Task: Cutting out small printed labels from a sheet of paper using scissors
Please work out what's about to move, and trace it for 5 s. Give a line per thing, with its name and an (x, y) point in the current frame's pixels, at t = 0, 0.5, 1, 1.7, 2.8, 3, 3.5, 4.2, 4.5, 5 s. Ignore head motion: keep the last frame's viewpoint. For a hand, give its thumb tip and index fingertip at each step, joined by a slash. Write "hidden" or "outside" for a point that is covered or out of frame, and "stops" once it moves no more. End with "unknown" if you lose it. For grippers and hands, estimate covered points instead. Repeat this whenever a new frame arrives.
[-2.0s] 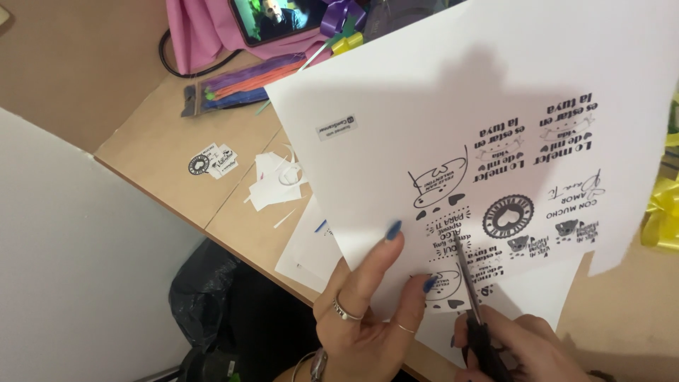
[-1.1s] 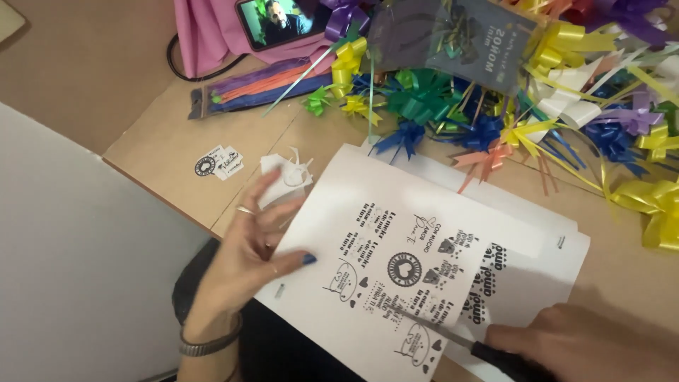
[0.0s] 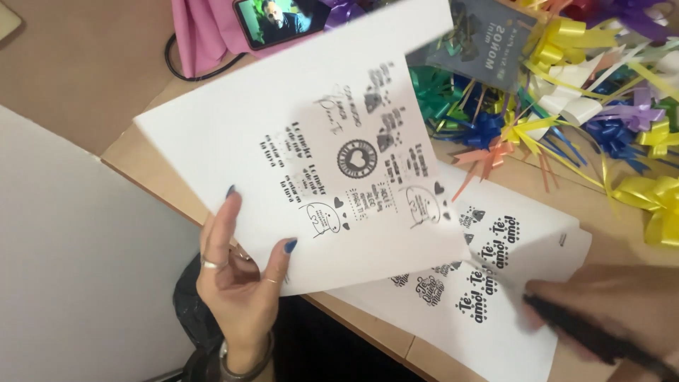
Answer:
white sheet of printed labels: (316, 159) (314, 158) (318, 167) (337, 177) (335, 185) (336, 189) (345, 186) (346, 181) (344, 179) (345, 175)
black-handled scissors: (533, 302) (487, 320) (498, 303) (504, 304) (507, 306) (508, 306) (514, 310) (514, 310) (511, 308) (508, 307)
left hand: (287, 243)/(229, 203) (311, 266)/(240, 257) (316, 276)/(240, 272) (328, 290)/(252, 287) (323, 296)/(241, 296) (327, 301)/(242, 302) (331, 298)/(247, 295) (331, 294)/(252, 285) (330, 293)/(251, 280) (332, 292)/(251, 276)
right hand: (527, 289)/(530, 332) outside/(478, 336) (500, 368)/(489, 321) (499, 366)/(492, 314) (500, 367)/(500, 337) (500, 368)/(498, 337) (499, 372)/(512, 329) (493, 360)/(498, 332) stops

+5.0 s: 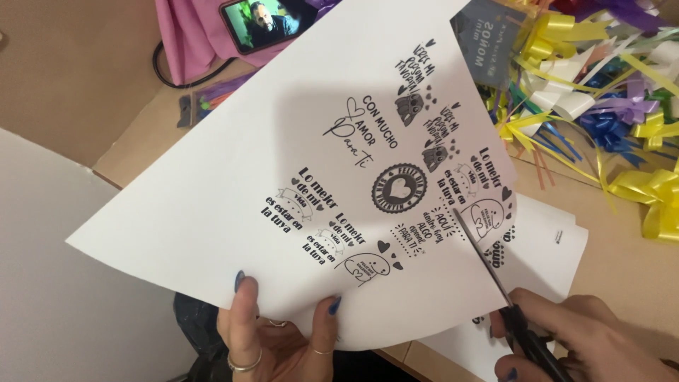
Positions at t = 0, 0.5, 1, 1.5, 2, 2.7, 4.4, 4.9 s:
white sheet of printed labels: (337, 181) (337, 181) (340, 171) (356, 178) (466, 238) (482, 180) (447, 192) (437, 196)
black-handled scissors: (509, 308) (509, 306) (506, 298) (625, 317) (664, 161) (616, 154) hidden (505, 354)
left hand: (329, 301)/(245, 289) (329, 300)/(244, 287) (330, 287)/(252, 263) (317, 269)/(257, 225) (391, 251)/(413, 196) (427, 300)/(431, 229) (411, 274)/(405, 220) (407, 273)/(400, 231)
right hand: (494, 361)/(496, 335) (494, 363)/(494, 334) (491, 350)/(495, 334) outside/(617, 337) (601, 211)/(600, 162) (543, 189)/(549, 208) unknown

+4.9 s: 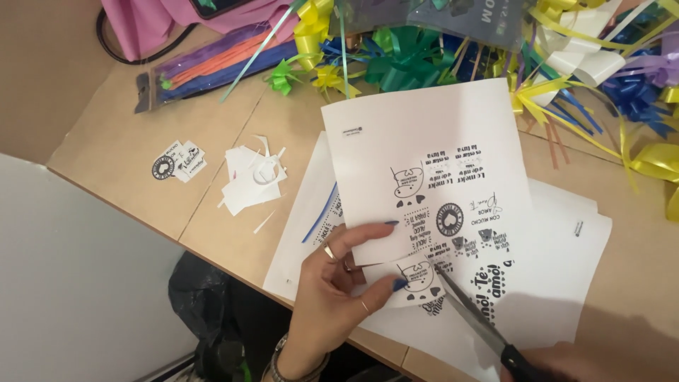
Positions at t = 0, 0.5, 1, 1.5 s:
white sheet of printed labels: (433, 189) (438, 194) (442, 197) (456, 192)
black-handled scissors: (507, 352) (506, 348) (506, 344) (497, 343)
left hand: (400, 279)/(390, 231) (402, 282)/(393, 232) (402, 285)/(397, 238) (409, 289)/(403, 245)

